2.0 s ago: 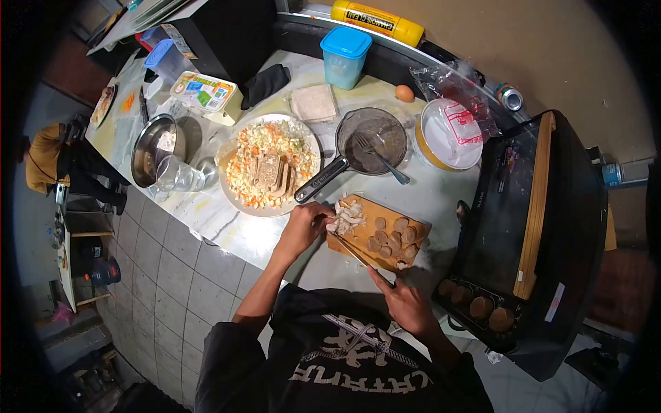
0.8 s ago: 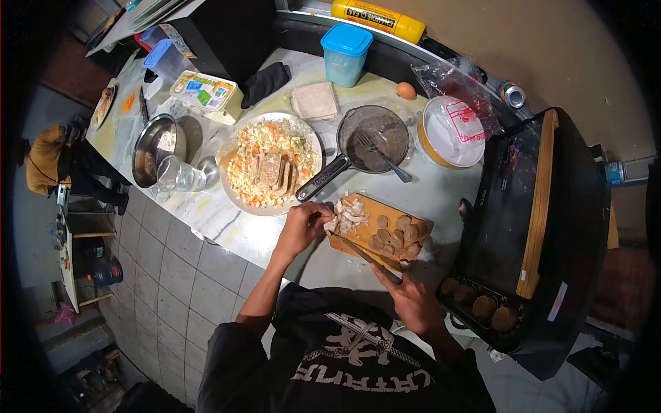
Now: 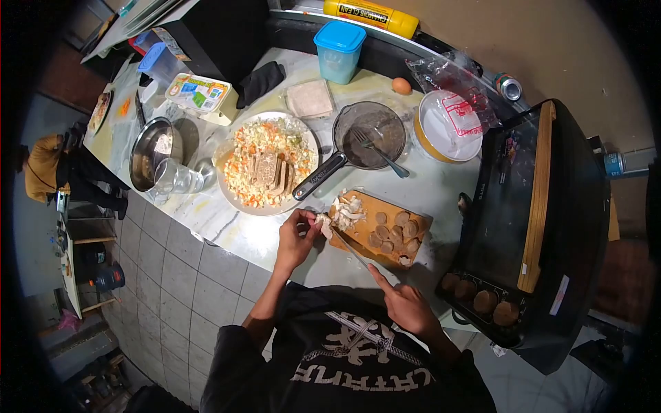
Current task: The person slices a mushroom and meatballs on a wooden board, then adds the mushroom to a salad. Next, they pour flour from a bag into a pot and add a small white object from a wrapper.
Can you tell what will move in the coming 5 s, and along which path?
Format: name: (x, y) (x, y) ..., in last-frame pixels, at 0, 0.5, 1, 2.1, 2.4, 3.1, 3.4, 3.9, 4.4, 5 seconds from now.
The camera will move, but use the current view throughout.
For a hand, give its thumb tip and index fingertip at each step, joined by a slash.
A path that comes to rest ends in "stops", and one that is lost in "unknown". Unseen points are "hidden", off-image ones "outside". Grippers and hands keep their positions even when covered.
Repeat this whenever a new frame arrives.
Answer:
kitchen knife: (359, 257) (360, 254) (367, 250) (363, 248) (367, 245) (366, 250) stops
large pale mushroom piece: (324, 224) (325, 224) (317, 224) (289, 219) (293, 217) (308, 224) (314, 225) (311, 220) (309, 224) (286, 208)
left hand: (320, 224)/(313, 219) (319, 225)/(315, 219) (312, 225)/(310, 215) (292, 227)/(291, 209) (292, 229)/(289, 211) (304, 231)/(300, 220) (309, 232)/(307, 226) (305, 233)/(305, 227) (303, 235)/(304, 229) (280, 213)/(277, 204)
right hand: (390, 299)/(375, 264) (390, 299)/(374, 261) (395, 297)/(377, 260) (389, 280)/(377, 258) (393, 280)/(383, 255) (391, 282)/(383, 257) (391, 284)/(383, 258) (386, 283)/(379, 259) stops

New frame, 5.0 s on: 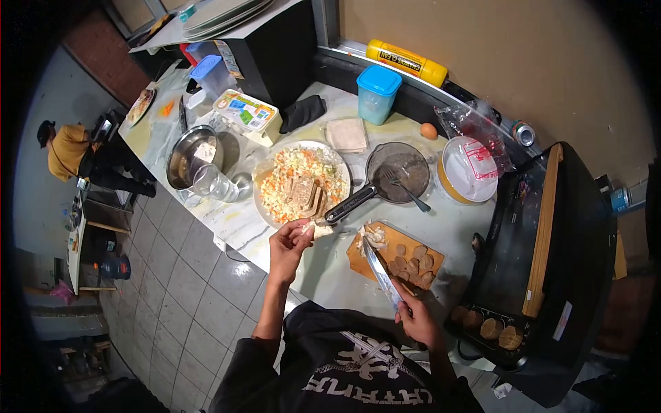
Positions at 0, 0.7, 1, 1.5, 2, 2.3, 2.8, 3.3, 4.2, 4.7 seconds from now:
large pale mushroom piece: (318, 227) (284, 186) stops
left hand: (312, 231)/(310, 223) (276, 184)/(271, 183) (286, 188)/(279, 186) (288, 190)/(285, 186) (285, 191)/(279, 183) (292, 197)/(285, 186) (348, 269)/(351, 260) (361, 247)/(364, 240) (342, 236)/(341, 228) (351, 233)/(354, 225)

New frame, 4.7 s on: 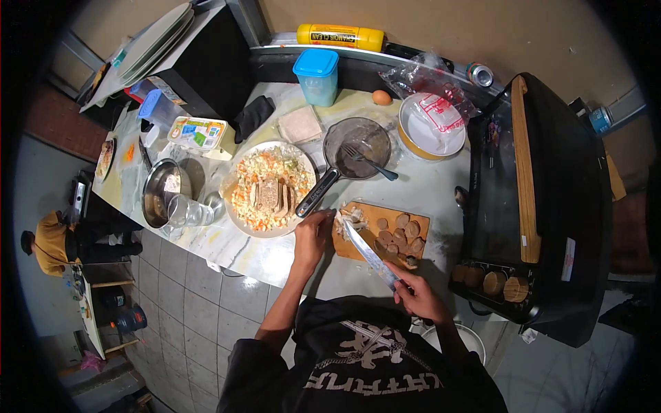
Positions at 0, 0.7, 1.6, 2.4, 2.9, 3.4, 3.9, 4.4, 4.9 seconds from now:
kitchen knife: (373, 259) (388, 255) (391, 253) (394, 252) stops
left hand: (327, 221)/(328, 212) (329, 230)/(329, 223) (342, 235)/(333, 217) (347, 241)/(340, 228) (361, 248)/(353, 236) (359, 249)/(357, 242) (353, 243)/(354, 233) stops
right hand: (397, 286)/(387, 262) (408, 286)/(401, 262) (412, 284)/(405, 259) (412, 286)/(408, 261) stops

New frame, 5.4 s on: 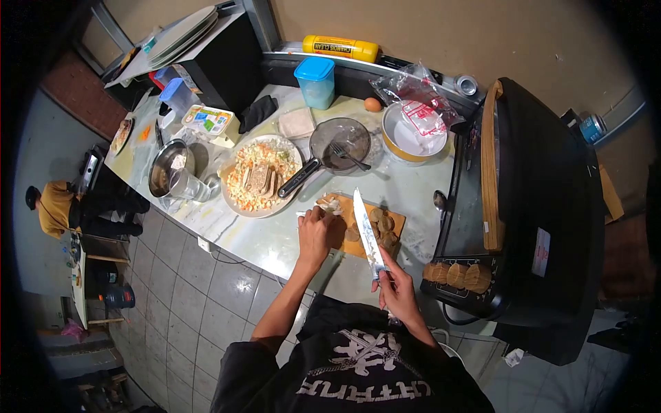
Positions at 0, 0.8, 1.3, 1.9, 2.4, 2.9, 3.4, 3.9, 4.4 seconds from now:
kitchen knife: (368, 235) (365, 235) (368, 233) (378, 238) (388, 254) (406, 239) (387, 226) (343, 225) (329, 224)
left hand: (327, 228)/(334, 218) (313, 221)/(313, 217) (317, 216)/(317, 212) (324, 223)/(327, 214) (321, 217)/(323, 211) (322, 209)/(320, 210) (355, 244)/(357, 236) (349, 250)/(346, 233) (326, 236)/(324, 227)
right hand: (381, 274)/(380, 249) (379, 273)/(378, 248) (378, 271)/(379, 246) (379, 274)/(386, 251) (376, 290)/(391, 269) (394, 271)/(411, 254) (377, 259)/(380, 262) (344, 265)/(350, 260) (333, 261)/(341, 256)

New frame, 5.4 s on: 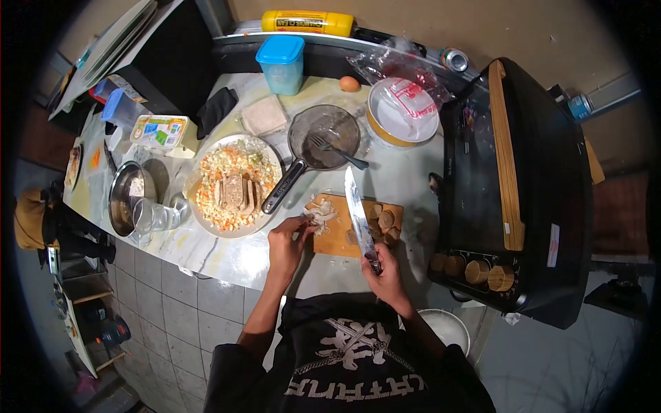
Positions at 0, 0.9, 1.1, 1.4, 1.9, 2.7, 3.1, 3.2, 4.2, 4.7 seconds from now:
kitchen knife: (359, 220) (389, 231) (378, 233) (370, 234) (366, 230) stops
right hand: (362, 259)/(367, 254) (389, 266)/(393, 259) (380, 268)/(385, 260) (374, 269)/(379, 258) (373, 266)/(376, 257) stops

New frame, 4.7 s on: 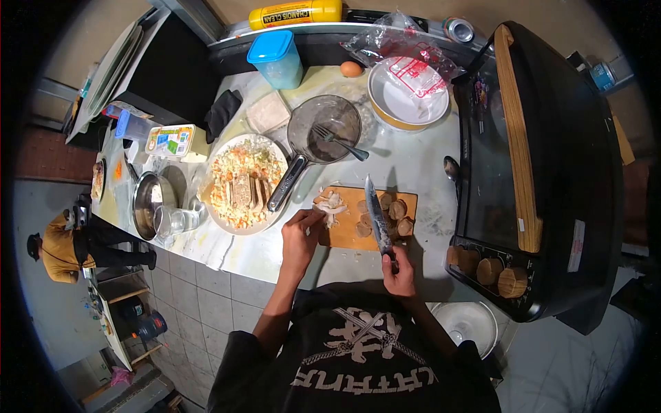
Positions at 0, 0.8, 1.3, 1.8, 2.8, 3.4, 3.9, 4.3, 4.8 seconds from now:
kitchen knife: (377, 218) (369, 222) (372, 221) (369, 221) (370, 221) (371, 220) (397, 214) (395, 223) (388, 222)
left hand: (323, 220)/(322, 212) (317, 224)/(316, 217) (322, 218)/(319, 215) (319, 219)/(318, 213) (323, 218)/(320, 213) (318, 226)/(318, 218) (336, 228)/(331, 224) (362, 242)/(358, 224) (366, 236)/(365, 219)
right hand: (382, 257)/(386, 248) (379, 259)/(383, 250) (382, 258)/(386, 249) (379, 259)/(384, 246) (379, 259)/(384, 246) (380, 260)/(385, 248) (399, 257)/(404, 248) (399, 260)/(403, 254) (395, 261)/(403, 250)

